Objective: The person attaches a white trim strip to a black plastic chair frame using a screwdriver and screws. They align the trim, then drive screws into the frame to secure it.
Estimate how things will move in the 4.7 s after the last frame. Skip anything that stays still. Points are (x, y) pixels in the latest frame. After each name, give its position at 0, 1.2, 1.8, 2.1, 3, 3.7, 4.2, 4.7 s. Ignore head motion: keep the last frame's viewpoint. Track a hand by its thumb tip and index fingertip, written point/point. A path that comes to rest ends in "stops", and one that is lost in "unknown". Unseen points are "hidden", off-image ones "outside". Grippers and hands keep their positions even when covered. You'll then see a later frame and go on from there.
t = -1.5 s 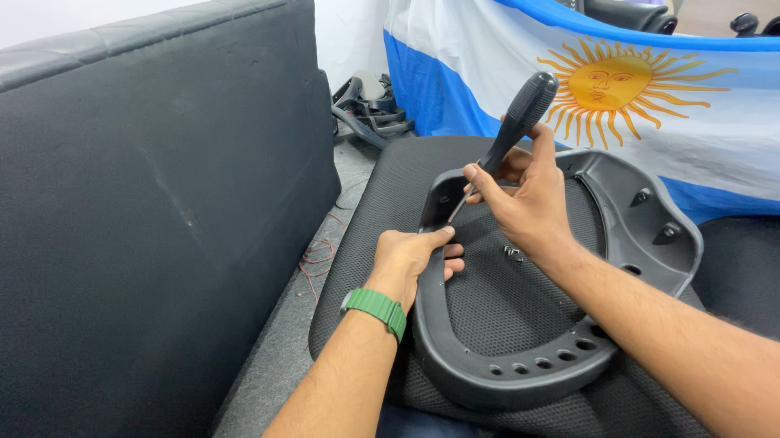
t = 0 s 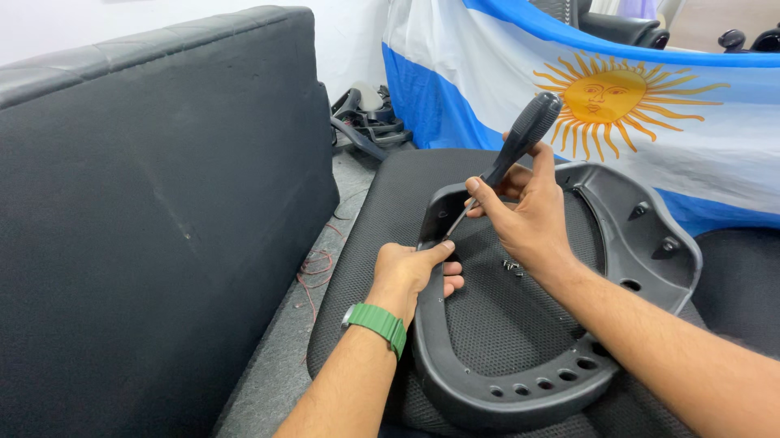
black-handled screwdriver: (508, 158) (496, 163) (509, 173) (510, 180) (507, 187) (512, 180) stops
black plastic chair frame: (548, 294) (540, 293) (536, 284) stops
right hand: (473, 183)/(509, 139) (464, 185)/(498, 148) (466, 197)/(488, 153) (465, 202)/(483, 158) (455, 216)/(477, 162) (458, 208)/(479, 164) stops

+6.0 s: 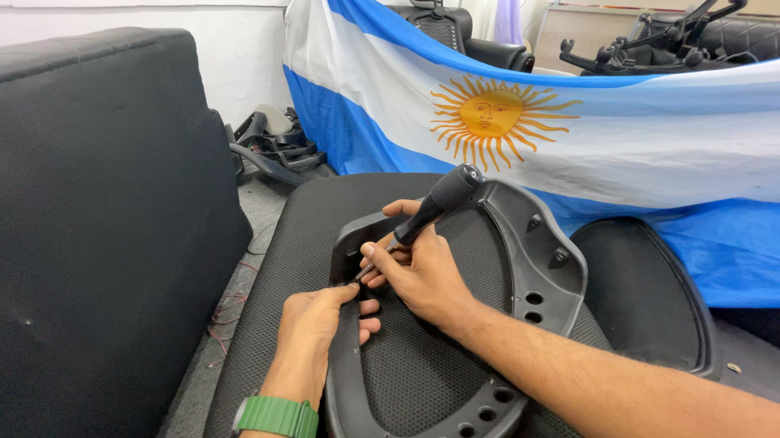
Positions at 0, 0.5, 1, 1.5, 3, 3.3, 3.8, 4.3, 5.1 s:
black-handled screwdriver: (425, 215) (423, 215) (420, 213) (419, 208) (415, 206) (406, 203) (404, 204) (395, 203) (385, 207)
right hand: (369, 248)/(386, 213) (368, 249)/(390, 223) (369, 249)/(389, 221) (369, 246)/(390, 213) (366, 247)/(388, 216) (361, 250)/(386, 218) (364, 250)/(376, 217) (368, 259)/(367, 227) (355, 267)/(357, 256)

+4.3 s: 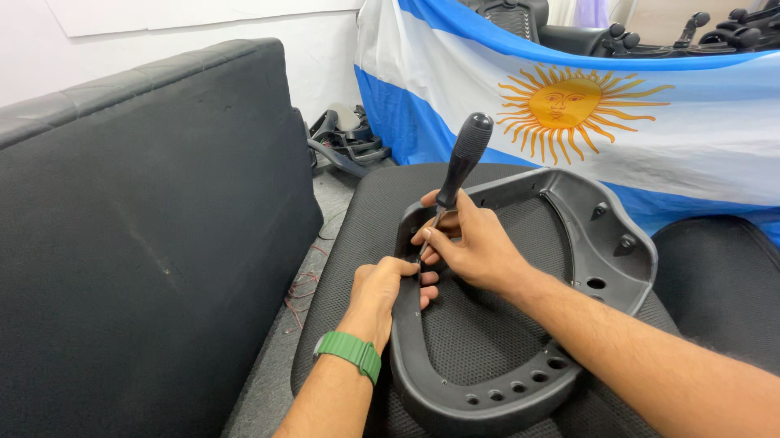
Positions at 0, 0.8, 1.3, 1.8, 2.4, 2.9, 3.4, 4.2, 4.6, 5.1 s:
black-handled screwdriver: (455, 181) (445, 185) (446, 189) (459, 190) (458, 191) (447, 185) (446, 188) (450, 199) (440, 201) (451, 190)
black plastic chair frame: (517, 296) (517, 297) (517, 295) (510, 291) (506, 288) (509, 290) (503, 284) (496, 279) stops
left hand: (410, 263)/(422, 269) (410, 265)/(421, 270) (412, 263)/(423, 270) (414, 264)/(422, 272) (409, 268)/(418, 277) (408, 263)/(420, 272) (411, 265)/(419, 274) (404, 272)/(410, 279) stops
right hand: (428, 231)/(427, 204) (417, 237)/(418, 229) (417, 238)/(417, 228) (424, 238)/(429, 220) (428, 235)/(428, 214) (419, 235)/(425, 230) (416, 234)/(418, 233) (416, 231)/(415, 240) (411, 235)/(413, 243) (416, 234)/(426, 225)

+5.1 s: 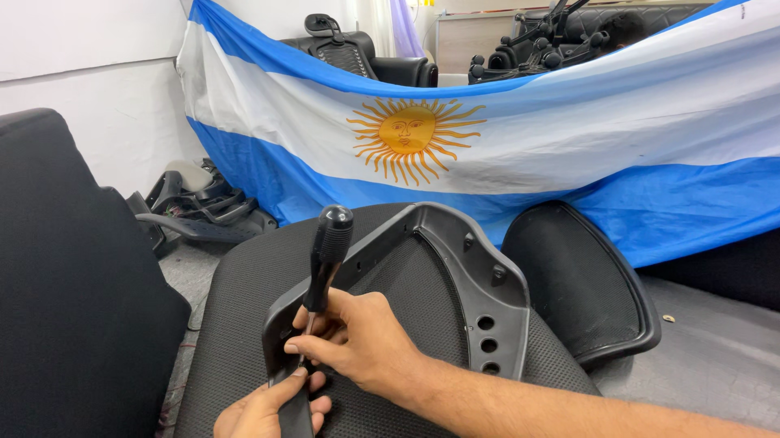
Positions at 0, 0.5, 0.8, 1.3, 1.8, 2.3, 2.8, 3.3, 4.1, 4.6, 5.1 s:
black-handled screwdriver: (322, 276) (308, 285) (302, 272) (312, 266) (309, 266) (334, 263) (317, 267) (320, 266) (307, 274) (314, 264) (314, 264)
black plastic chair frame: (401, 339) (404, 342) (412, 354) (417, 369) stops
right hand: (291, 344)/(304, 325) (293, 345)/(311, 345) (298, 340)/(296, 333) (305, 336)/(295, 330) (293, 340)/(312, 338) (302, 326)/(303, 324) (296, 336)/(309, 337) (297, 336)/(302, 339) (297, 340)/(290, 336) (306, 334)/(306, 308) (305, 333)/(300, 318)

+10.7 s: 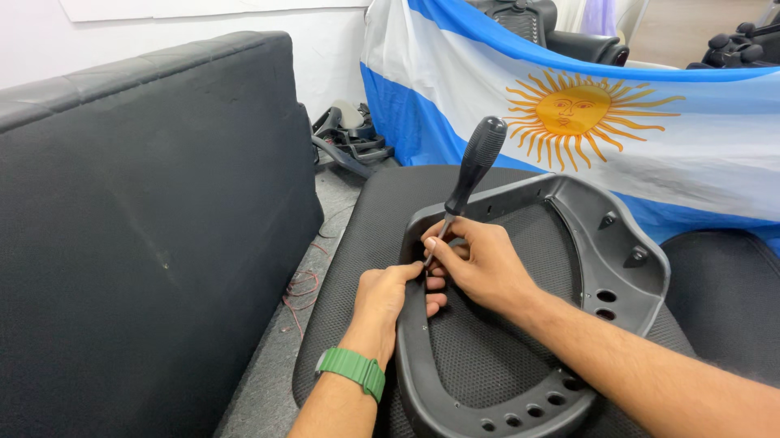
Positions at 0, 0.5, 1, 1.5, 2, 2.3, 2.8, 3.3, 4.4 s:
black-handled screwdriver: (464, 187) (469, 178) (463, 182) (460, 181) (458, 185) (444, 186) (453, 185) (445, 188) (447, 180)
left hand: (417, 261)/(434, 273) (419, 264)/(432, 275) (419, 273)/(431, 278) (420, 275)/(432, 278) (420, 274)/(431, 278) (420, 274)/(429, 278) (419, 275)/(430, 277) (421, 275)/(432, 272) (427, 273)/(434, 275)

